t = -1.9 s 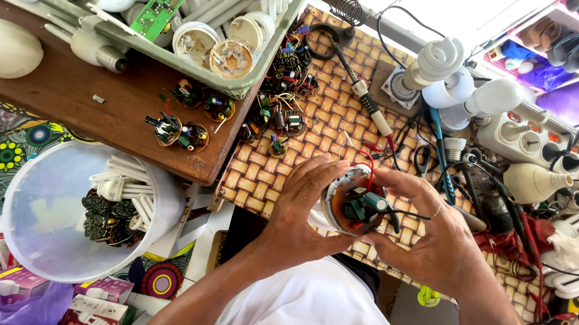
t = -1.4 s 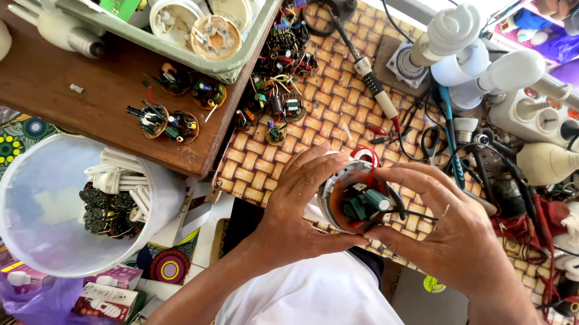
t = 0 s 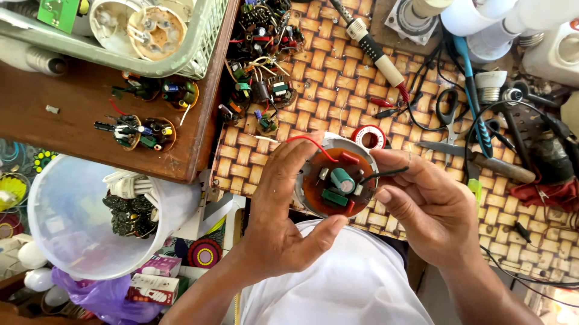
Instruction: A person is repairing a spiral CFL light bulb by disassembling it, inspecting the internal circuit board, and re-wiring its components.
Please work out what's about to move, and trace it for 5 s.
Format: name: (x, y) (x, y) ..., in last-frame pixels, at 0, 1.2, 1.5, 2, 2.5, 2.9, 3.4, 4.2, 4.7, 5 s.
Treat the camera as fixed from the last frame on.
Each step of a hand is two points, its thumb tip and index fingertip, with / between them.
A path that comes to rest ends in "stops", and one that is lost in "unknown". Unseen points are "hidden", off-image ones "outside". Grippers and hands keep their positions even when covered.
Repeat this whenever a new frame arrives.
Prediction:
spiral CFL bulb with exposed circuit board: (336, 182) (347, 186) (344, 189) (343, 183) (340, 179) (336, 176) (320, 162) (322, 160) (326, 168) (339, 183)
black-handled needle-nose pliers: (395, 157) (395, 157) (395, 157) (395, 157) (395, 157) (395, 157) (395, 157) (400, 167) (407, 171) (390, 157)
left hand: (338, 216)/(311, 147) (368, 228)/(340, 157) (368, 234)/(341, 153) (366, 219)/(348, 153) (359, 213)/(343, 148) (356, 209)/(337, 143) (330, 194)/(314, 128) (334, 191)/(310, 124) (345, 206)/(320, 134) (365, 232)/(339, 150)
right hand: (381, 194)/(377, 154) (388, 212)/(397, 197) (392, 212)/(393, 198) (390, 205)/(390, 185) (389, 196)/(387, 176) (386, 187)/(384, 175) (376, 180)/(372, 173) (390, 187)/(407, 177) (406, 196)/(418, 177) (397, 194)/(374, 170)

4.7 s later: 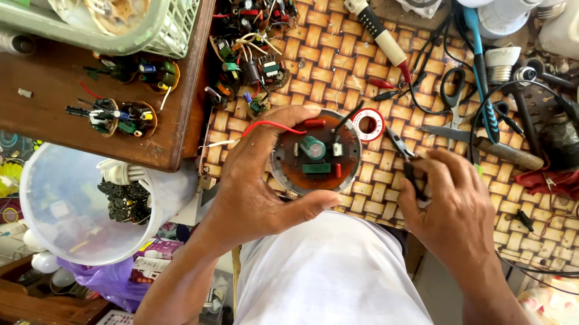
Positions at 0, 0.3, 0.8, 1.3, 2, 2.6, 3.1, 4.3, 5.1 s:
spiral CFL bulb with exposed circuit board: (316, 154) (331, 170) (338, 180) (336, 180) (333, 180) (333, 178) (332, 177) (326, 175) (333, 171)
black-handled needle-nose pliers: (407, 157) (387, 142) (387, 142) (387, 142) hidden hidden hidden (439, 170) (424, 182)
left hand: (336, 196)/(309, 117) (357, 224)/(330, 135) (362, 233)/(340, 148) (367, 221)/(342, 152) (369, 211)/(355, 150) (376, 202)/(352, 148) (369, 201)/(350, 139) (364, 195)/(336, 136) (373, 200)/(351, 136)
right hand: (405, 183)/(419, 163) (394, 182)/(371, 156) (378, 202)/(365, 180) (374, 201)/(361, 181) (374, 191)/(354, 173) (372, 182)/(361, 175) (372, 182)/(356, 170) (442, 179)/(442, 174) (425, 192)/(447, 197)

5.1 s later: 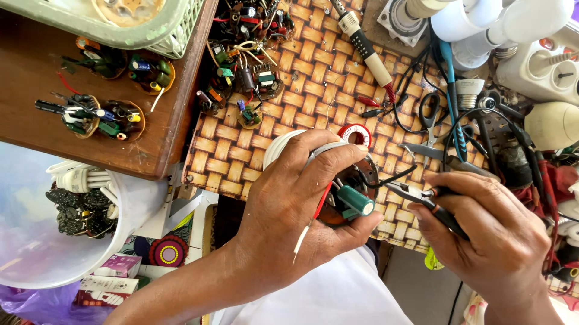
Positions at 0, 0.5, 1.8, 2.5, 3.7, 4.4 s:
spiral CFL bulb with exposed circuit board: (339, 183) (340, 186) (345, 179) (344, 168) (346, 167) (341, 169)
black-handled needle-nose pliers: (418, 196) (426, 204) (424, 193) (420, 181) (410, 168) (405, 172)
left hand: (375, 213)/(361, 150) (374, 218)/(366, 153) (375, 210)/(366, 141) (370, 201)/(372, 138) (369, 202)/(371, 138) (364, 206)/(366, 146)
right hand: (419, 206)/(436, 211) (426, 213)/(450, 223) (417, 206)/(447, 214) (428, 200)/(456, 194) (420, 182)/(459, 177) (417, 185)/(454, 182)

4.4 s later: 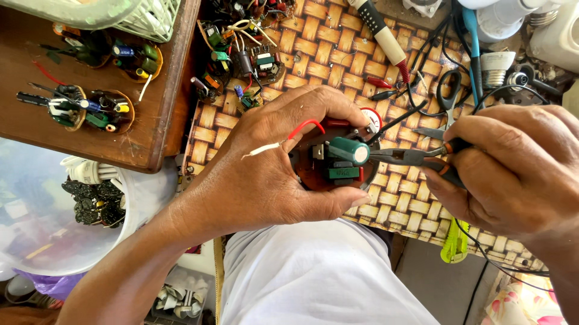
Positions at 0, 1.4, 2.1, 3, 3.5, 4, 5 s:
spiral CFL bulb with exposed circuit board: (335, 155) (336, 151) (340, 160) (341, 165) (345, 171) stops
black-handled needle-nose pliers: (413, 158) (427, 178) (428, 169) (425, 181) stops
left hand: (360, 197)/(362, 129) (362, 192)/(361, 127) (360, 199)/(366, 145) (358, 200)/(368, 144) (363, 208)/(376, 146) stops
right hand: (427, 172)/(470, 169) (446, 198)/(490, 183) (450, 197)/(481, 173) (432, 195)/(469, 209) (432, 198)/(457, 202) (428, 200)/(462, 207) (429, 196)/(474, 205)

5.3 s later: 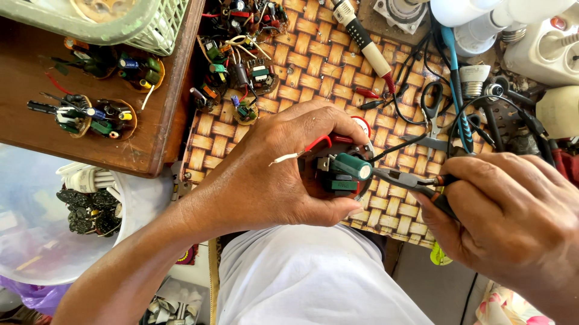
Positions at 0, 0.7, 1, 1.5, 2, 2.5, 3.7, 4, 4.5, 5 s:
spiral CFL bulb with exposed circuit board: (336, 169) (333, 159) (335, 157) (342, 155) (341, 162) (349, 176) (347, 179) (348, 178) (345, 179) (343, 174)
black-handled needle-nose pliers: (408, 181) (411, 186) (413, 187) (419, 183) (405, 175) hidden hidden hidden hidden (388, 178)
left hand: (354, 204)/(363, 145) (354, 195)/(358, 135) (361, 193)/(358, 134) (366, 191)/(363, 136) (361, 199)/(362, 144) (363, 209)/(375, 158) (360, 209)/(371, 162) (360, 211)/(372, 161) (356, 207)/(371, 162) (364, 203)/(363, 152)
right hand: (416, 197)/(463, 207) (413, 202)/(456, 215) (421, 213)/(469, 219) (433, 209)/(489, 223) (399, 189)/(413, 181) (402, 202)/(382, 181) (380, 185)/(379, 196) (391, 191)/(377, 194) (377, 187)/(392, 180) (380, 178)/(389, 170)

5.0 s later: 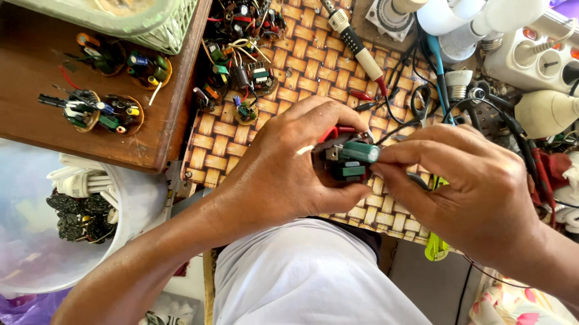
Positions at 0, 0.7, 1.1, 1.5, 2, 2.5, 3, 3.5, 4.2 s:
spiral CFL bulb with exposed circuit board: (344, 158) (337, 151) (332, 152) (333, 147) (337, 147) stops
left hand: (364, 185)/(362, 136) (362, 184)/(361, 128) (352, 184)/(358, 125) (354, 180)/(358, 123) (351, 182)/(361, 131) (351, 184)/(363, 134) (346, 178)/(362, 134) (353, 177)/(360, 130) (357, 178)/(359, 131)
right hand: (377, 164)/(386, 156) (393, 135)/(391, 128) (378, 135)/(377, 131) (379, 137)/(380, 132) (368, 130)/(380, 139) (388, 140)/(373, 136) (376, 140)/(372, 132) (382, 135)/(386, 129) (380, 143)/(383, 146)

